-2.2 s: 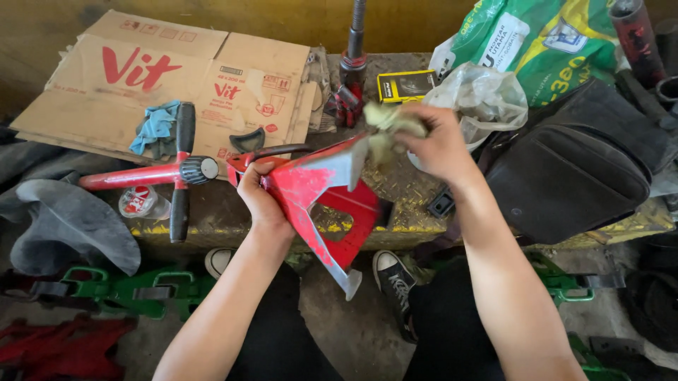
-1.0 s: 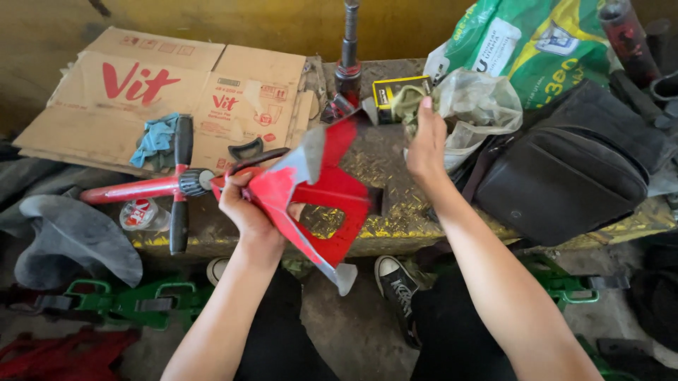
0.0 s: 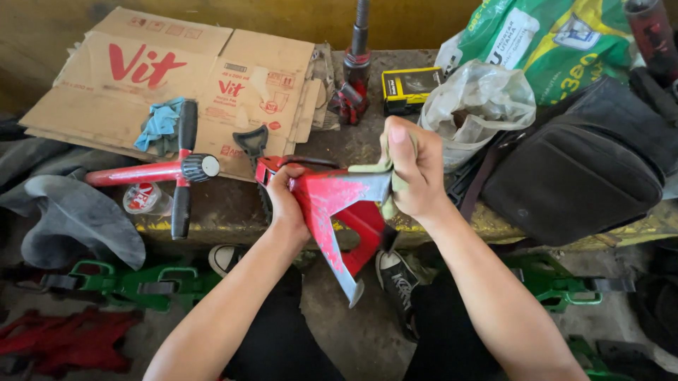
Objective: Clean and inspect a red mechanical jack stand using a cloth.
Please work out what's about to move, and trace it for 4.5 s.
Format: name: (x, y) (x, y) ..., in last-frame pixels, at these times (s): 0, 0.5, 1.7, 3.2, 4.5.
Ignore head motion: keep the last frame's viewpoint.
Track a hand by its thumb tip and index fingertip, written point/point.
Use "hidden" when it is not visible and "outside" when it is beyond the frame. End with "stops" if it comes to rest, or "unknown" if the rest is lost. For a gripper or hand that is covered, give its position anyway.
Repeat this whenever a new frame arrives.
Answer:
red jack stand: (326, 201) (319, 189) (294, 157) (325, 195) (352, 190)
olive-green cloth: (386, 169) (448, 128) (386, 184) (415, 198) (356, 141)
left hand: (296, 168)/(317, 166) (270, 163)/(294, 143) (223, 160)/(256, 129) (283, 174)/(295, 163) (356, 170)/(344, 142)
right hand: (395, 135)/(399, 164) (490, 94)/(465, 85) (408, 194)/(400, 183) (406, 222)/(396, 206) (359, 155)/(351, 134)

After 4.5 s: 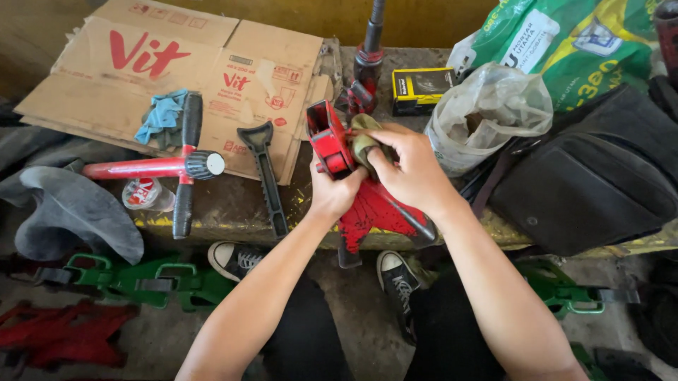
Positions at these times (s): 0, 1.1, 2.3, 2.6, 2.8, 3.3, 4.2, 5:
olive-green cloth: (368, 140) (377, 132) (396, 131) (393, 137) (394, 149) (392, 160) (364, 126) (396, 133)
left hand: (365, 168)/(354, 139) (376, 182)/(360, 145) (386, 187)/(366, 137) (384, 187)/(366, 139) (382, 188)/(364, 134) (386, 188)/(360, 127) (390, 190)/(368, 140) (393, 188)/(366, 135)
right hand: (371, 153)/(362, 132) (379, 134)/(376, 112) (391, 139)/(389, 123) (386, 144)/(378, 139) (386, 147)/(377, 155) (392, 149)/(394, 162) (370, 133)/(376, 136) (388, 130)/(377, 139)

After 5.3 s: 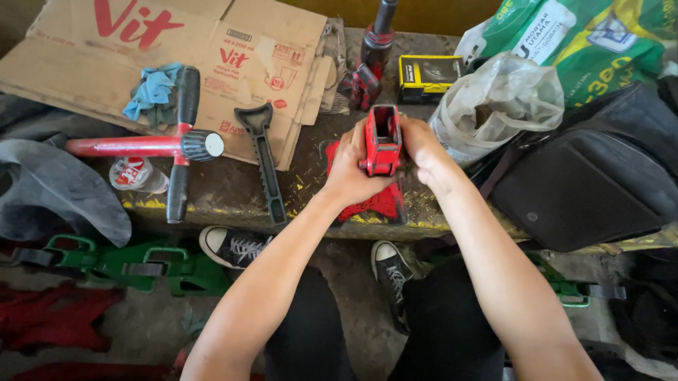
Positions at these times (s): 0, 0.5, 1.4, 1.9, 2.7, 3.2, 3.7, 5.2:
olive-green cloth: (408, 123) (412, 136) (407, 127) (400, 113) (407, 143) (400, 142) hidden hidden
right hand: (395, 112)/(382, 128) (412, 108)/(394, 118) (408, 141)/(394, 115) (403, 120)/(391, 109) (403, 123)/(398, 133) (400, 131)/(391, 138) (391, 109)/(380, 120) (395, 138)/(393, 140)

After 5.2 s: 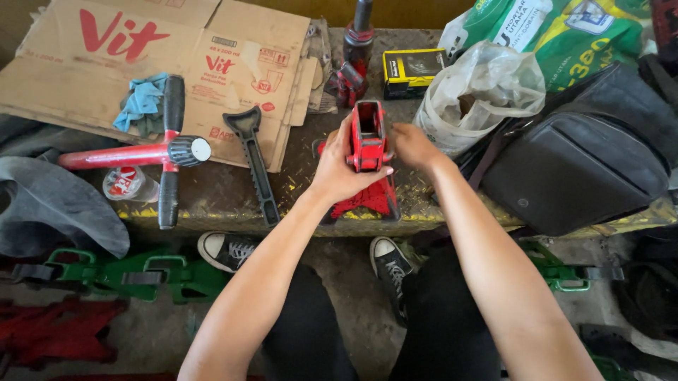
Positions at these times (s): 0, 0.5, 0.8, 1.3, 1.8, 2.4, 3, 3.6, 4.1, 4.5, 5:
olive-green cloth: hidden (397, 141) (394, 107) (385, 107) (355, 105) (344, 109) (305, 128) (342, 125) (340, 127) (343, 96) (347, 100)
left hand: (389, 173)/(358, 108) (390, 176)/(357, 104) (388, 178)/(357, 106) (386, 179)/(361, 105) (386, 180)/(367, 133) (329, 131)/(307, 88) (301, 135)/(299, 128) (335, 131)/(347, 126) (325, 115)/(363, 121) (338, 99)/(351, 92) (354, 100)/(362, 104)
right hand: (385, 135)/(384, 138) (396, 144)/(395, 141) (393, 117)/(387, 105) (380, 110)/(373, 102) (383, 95)/(364, 110) (343, 105)/(344, 79) (378, 96)/(382, 89) (385, 108)/(371, 113) (379, 124)/(384, 107) (380, 122)/(381, 101) (380, 120)/(382, 100)

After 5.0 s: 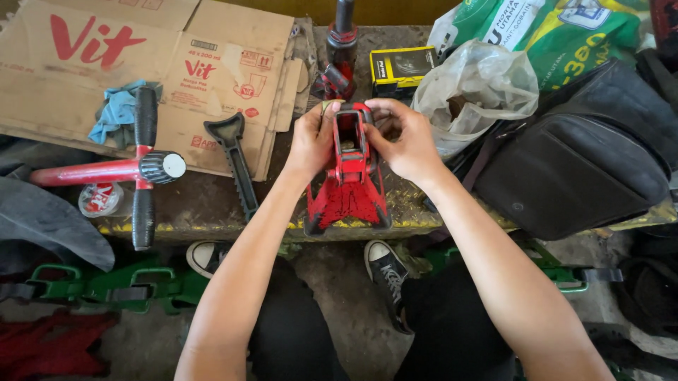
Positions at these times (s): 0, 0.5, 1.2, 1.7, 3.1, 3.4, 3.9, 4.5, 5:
olive-green cloth: (329, 106) (337, 94) (328, 140) (321, 172) hidden hidden (373, 190) (347, 186) (329, 182)
left hand: (336, 106)/(346, 110) (321, 101)/(339, 96) (335, 132)/(344, 125) (336, 211)/(326, 177) (375, 237)/(402, 217) (384, 230)/(392, 209) (360, 201)/(363, 197) (335, 166)/(337, 159) (331, 187)/(327, 159)
right hand: (363, 128)/(365, 106) (364, 128)/(365, 105) (366, 128)/(367, 109) (372, 126)/(371, 111) (371, 133)/(368, 129) (368, 135)/(365, 134) (366, 133)/(366, 122) stops

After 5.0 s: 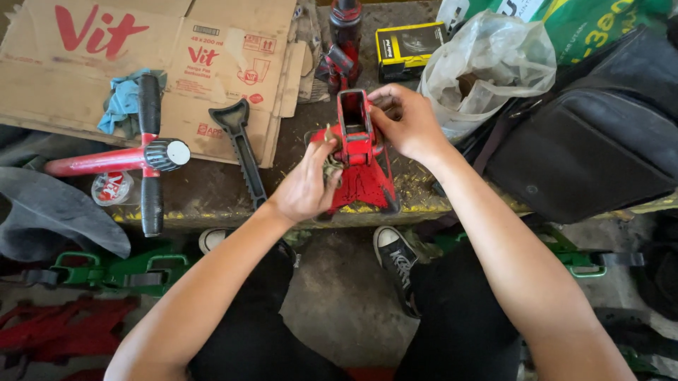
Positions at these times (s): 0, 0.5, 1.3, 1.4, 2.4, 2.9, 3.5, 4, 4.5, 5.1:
olive-green cloth: (332, 164) (328, 155) (338, 145) (336, 146) (325, 119) (352, 81) (345, 87) (358, 78) (361, 76) (372, 75)
left hand: (335, 170)/(329, 140) (337, 161)/(331, 140) (340, 157)/(334, 144) (342, 159)/(337, 145) (327, 128)/(325, 119) (340, 71)/(350, 79) (348, 90)/(355, 95) (361, 67)/(351, 80) (357, 56)/(361, 83) (362, 32)/(392, 61)
right hand: (369, 109)/(370, 100) (366, 110)/(368, 104) (374, 100)/(377, 82) (374, 99)/(376, 82) (377, 99)/(377, 84) (374, 103)/(378, 84) (373, 104)/(375, 85) (372, 101)/(375, 86) (371, 105)/(381, 66) (366, 104)/(379, 52)

